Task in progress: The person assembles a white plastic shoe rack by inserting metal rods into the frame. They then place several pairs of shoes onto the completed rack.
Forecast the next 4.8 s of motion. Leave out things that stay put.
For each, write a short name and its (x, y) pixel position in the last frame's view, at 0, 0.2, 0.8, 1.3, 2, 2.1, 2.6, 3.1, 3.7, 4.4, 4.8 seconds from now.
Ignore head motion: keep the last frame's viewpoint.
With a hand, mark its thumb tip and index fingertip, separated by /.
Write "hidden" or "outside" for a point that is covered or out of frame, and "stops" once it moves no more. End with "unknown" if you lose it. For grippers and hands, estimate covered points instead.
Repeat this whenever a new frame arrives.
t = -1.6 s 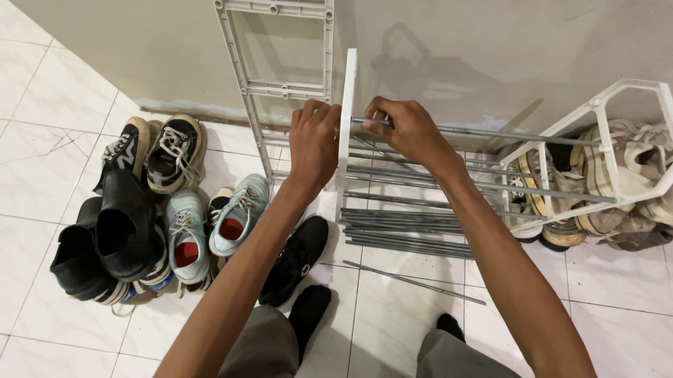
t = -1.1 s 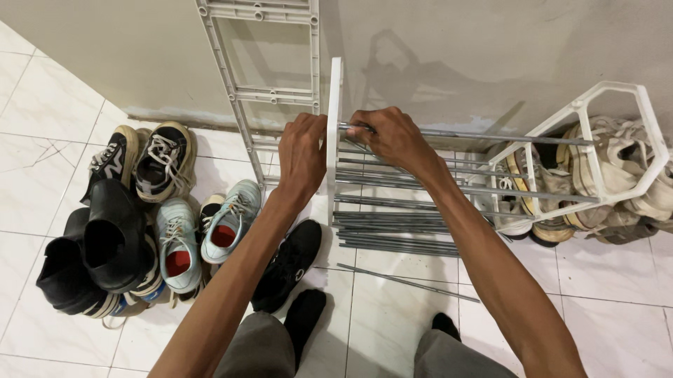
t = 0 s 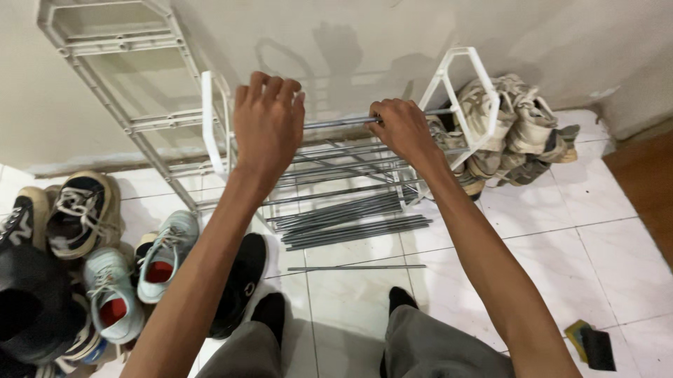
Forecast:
metal rod: (342, 122) (352, 124) (351, 129) (345, 130) (366, 129) (365, 130) (361, 131) (360, 130) (356, 132) (352, 131) (348, 136)
white plastic shoe rack with metal rods: (342, 160) (346, 161) (329, 170) (317, 172) (323, 176) (323, 176) (324, 178) (324, 178) (320, 180) (318, 180) (316, 184)
left hand: (299, 98)/(296, 93) (335, 115)/(333, 109) (381, 123)/(386, 113) (403, 124)/(412, 116) (437, 127)/(446, 116) (437, 128)/(446, 117) (433, 130)/(442, 123) (439, 128)/(444, 119) (446, 126)/(439, 125) (446, 126)/(436, 126) (444, 126)/(434, 131)
right hand: (367, 126)/(375, 120) (373, 128)/(380, 120) (394, 130)/(395, 116) (517, 88)/(512, 90) (470, 125)/(469, 116) (472, 124)/(471, 116) (471, 125)/(471, 119) (472, 123)/(470, 118) (473, 121)/(468, 121) (469, 120)/(464, 121) (464, 125)/(462, 123)

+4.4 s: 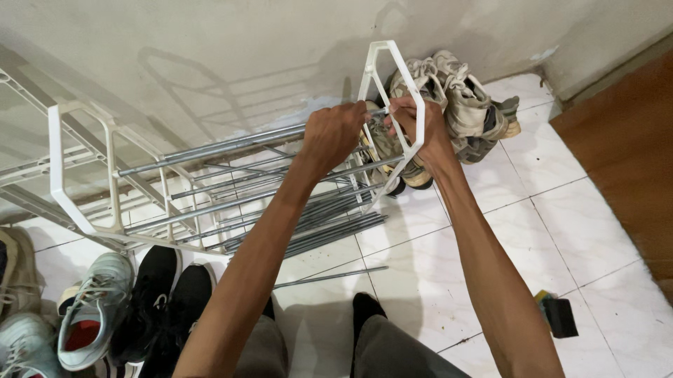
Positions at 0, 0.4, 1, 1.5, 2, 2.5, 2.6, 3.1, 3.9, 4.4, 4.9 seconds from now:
white plastic shoe rack with metal rods: (259, 186) (258, 191) (262, 191) (258, 191) (259, 181) (256, 166) (252, 165) (253, 178) stops
left hand: (369, 116)/(359, 117) (368, 116)/(360, 122) (374, 125)/(361, 119) (373, 123)/(360, 123) (381, 135)/(365, 110) (363, 153)/(360, 130) (358, 150)/(356, 126) (354, 168)/(360, 138) (355, 243)/(356, 234) (336, 257)/(337, 252) (329, 261)/(334, 252)
right hand: (391, 106)/(388, 107) (388, 112)/(387, 110) (392, 112)/(389, 115) (391, 113)/(389, 117) (405, 121)/(396, 121) (395, 145)/(391, 143) (393, 145)/(390, 146) (382, 169)/(385, 164) (379, 232)/(381, 233) (376, 255)/(373, 237) (368, 259)/(367, 244)

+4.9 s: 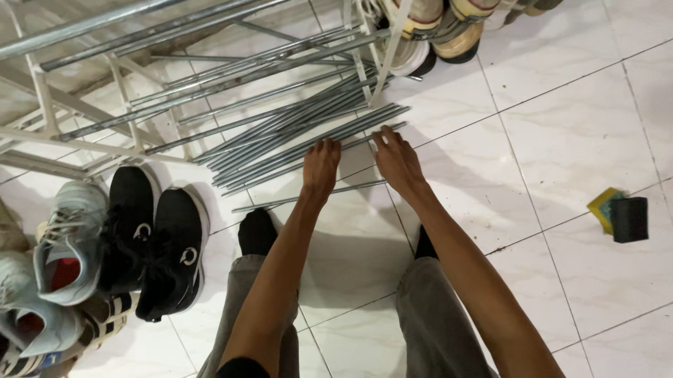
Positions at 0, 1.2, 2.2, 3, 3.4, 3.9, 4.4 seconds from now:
metal rod: (312, 195) (308, 172) (290, 173) (91, 172) outside hidden hidden
left hand: (328, 158)/(334, 146) (314, 179)/(323, 165) (318, 171)/(323, 162) (234, 125)/(238, 100) (140, 70)/(133, 42) outside outside
right hand: (376, 154)/(375, 135) (362, 164)/(358, 155) (339, 166)/(337, 157) (265, 116)/(255, 104) (170, 64)/(152, 50) outside outside

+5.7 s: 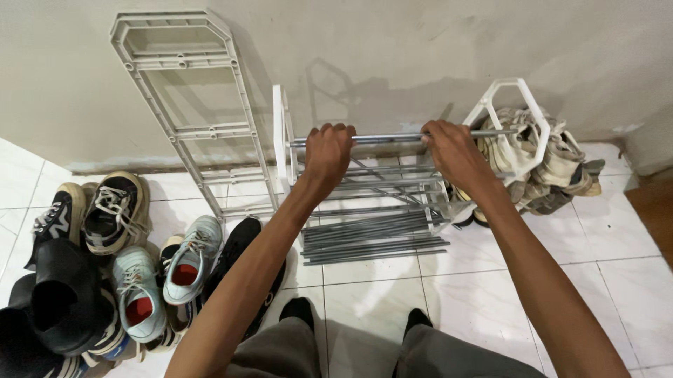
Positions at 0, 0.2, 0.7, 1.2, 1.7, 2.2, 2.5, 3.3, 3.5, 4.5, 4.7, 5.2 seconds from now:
metal rod: (402, 138) (397, 141) (393, 130) (396, 132) (394, 134) (380, 127) (386, 127) (381, 128) (379, 124) (380, 127) (379, 125) (381, 135)
white plastic shoe rack with metal rods: (391, 173) (391, 173) (391, 173) (391, 173) (353, 189) (351, 182) (349, 182) (340, 175) (337, 178) stops
left hand: (352, 139)/(349, 140) (350, 143)/(346, 144) (318, 125)/(315, 125) (264, 122)/(265, 117) (270, 139)/(272, 133) (266, 141)/(267, 129) (268, 134)/(266, 122) (263, 136)/(263, 124) (266, 135)/(262, 119) (267, 132)/(264, 122) (266, 135)/(265, 127) (265, 133)/(264, 128)
right hand: (424, 138)/(425, 135) (417, 142)/(419, 140) (415, 133)/(412, 128) (413, 136)/(401, 130) (379, 141)/(387, 136) (311, 140)/(304, 133) (305, 129)/(307, 126) (302, 128)/(304, 127) (302, 126)/(305, 127) (297, 128)/(299, 122) (296, 127)/(295, 124) (291, 130)/(298, 139)

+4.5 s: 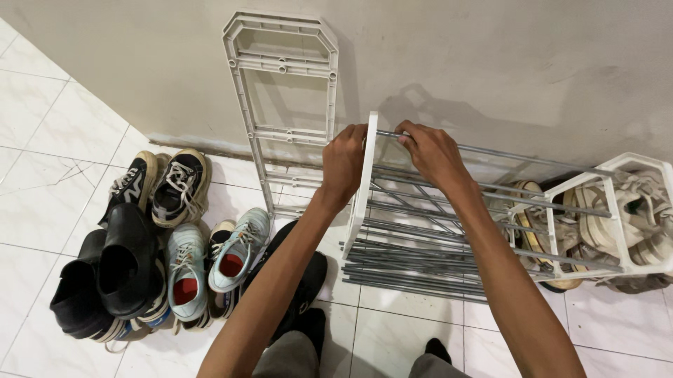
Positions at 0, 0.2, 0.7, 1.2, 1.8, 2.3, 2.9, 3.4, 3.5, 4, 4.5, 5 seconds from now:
metal rod: (492, 153) (492, 151) (490, 162) (486, 153) (496, 162) (494, 150) (493, 160) (502, 149) (503, 149) (509, 154) (517, 160) (488, 154)
white plastic shoe rack with metal rods: (478, 218) (479, 219) (478, 222) (477, 220) (485, 219) (482, 218) (484, 216) (488, 215) (491, 215) (483, 220) (481, 224) (450, 215)
left hand: (368, 139)/(367, 128) (366, 142)/(367, 133) (365, 140)/(366, 135) (364, 141)/(364, 134) (376, 141)/(374, 135) (370, 143)/(370, 134) (373, 145)/(374, 131) (366, 136)/(367, 124) (363, 122)/(364, 113) (423, 110)/(419, 108) (519, 156)/(516, 151) (570, 189)/(580, 174)
right hand: (398, 139)/(400, 133) (398, 138)/(396, 134) (392, 140)/(393, 150) (382, 136)/(388, 138) (386, 136)/(396, 151) (388, 134)/(390, 131) (385, 135)/(388, 142) (402, 135)/(405, 136) (415, 136)/(422, 136) (479, 147)/(485, 146) (568, 169)/(574, 168) outside

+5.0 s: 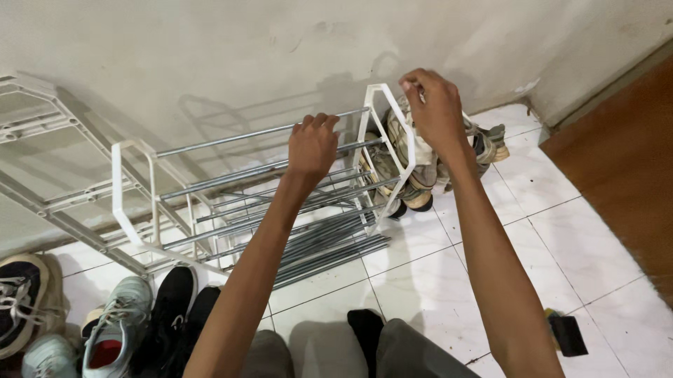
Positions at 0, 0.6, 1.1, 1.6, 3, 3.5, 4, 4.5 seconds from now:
metal rod: (263, 132) (266, 135) (265, 133) (266, 135) (259, 141) (259, 141) (257, 148) (257, 142)
left hand: (336, 134)/(336, 120) (361, 117)/(362, 111) (355, 116)/(363, 103) (353, 118)/(357, 111) (358, 114)/(347, 120) (357, 114)/(344, 119) (356, 112)/(342, 130) (350, 119)/(344, 114)
right hand: (407, 84)/(404, 83) (372, 113)/(373, 104) (376, 117)/(373, 103) (377, 115)/(375, 102) (371, 117)/(370, 107) stops

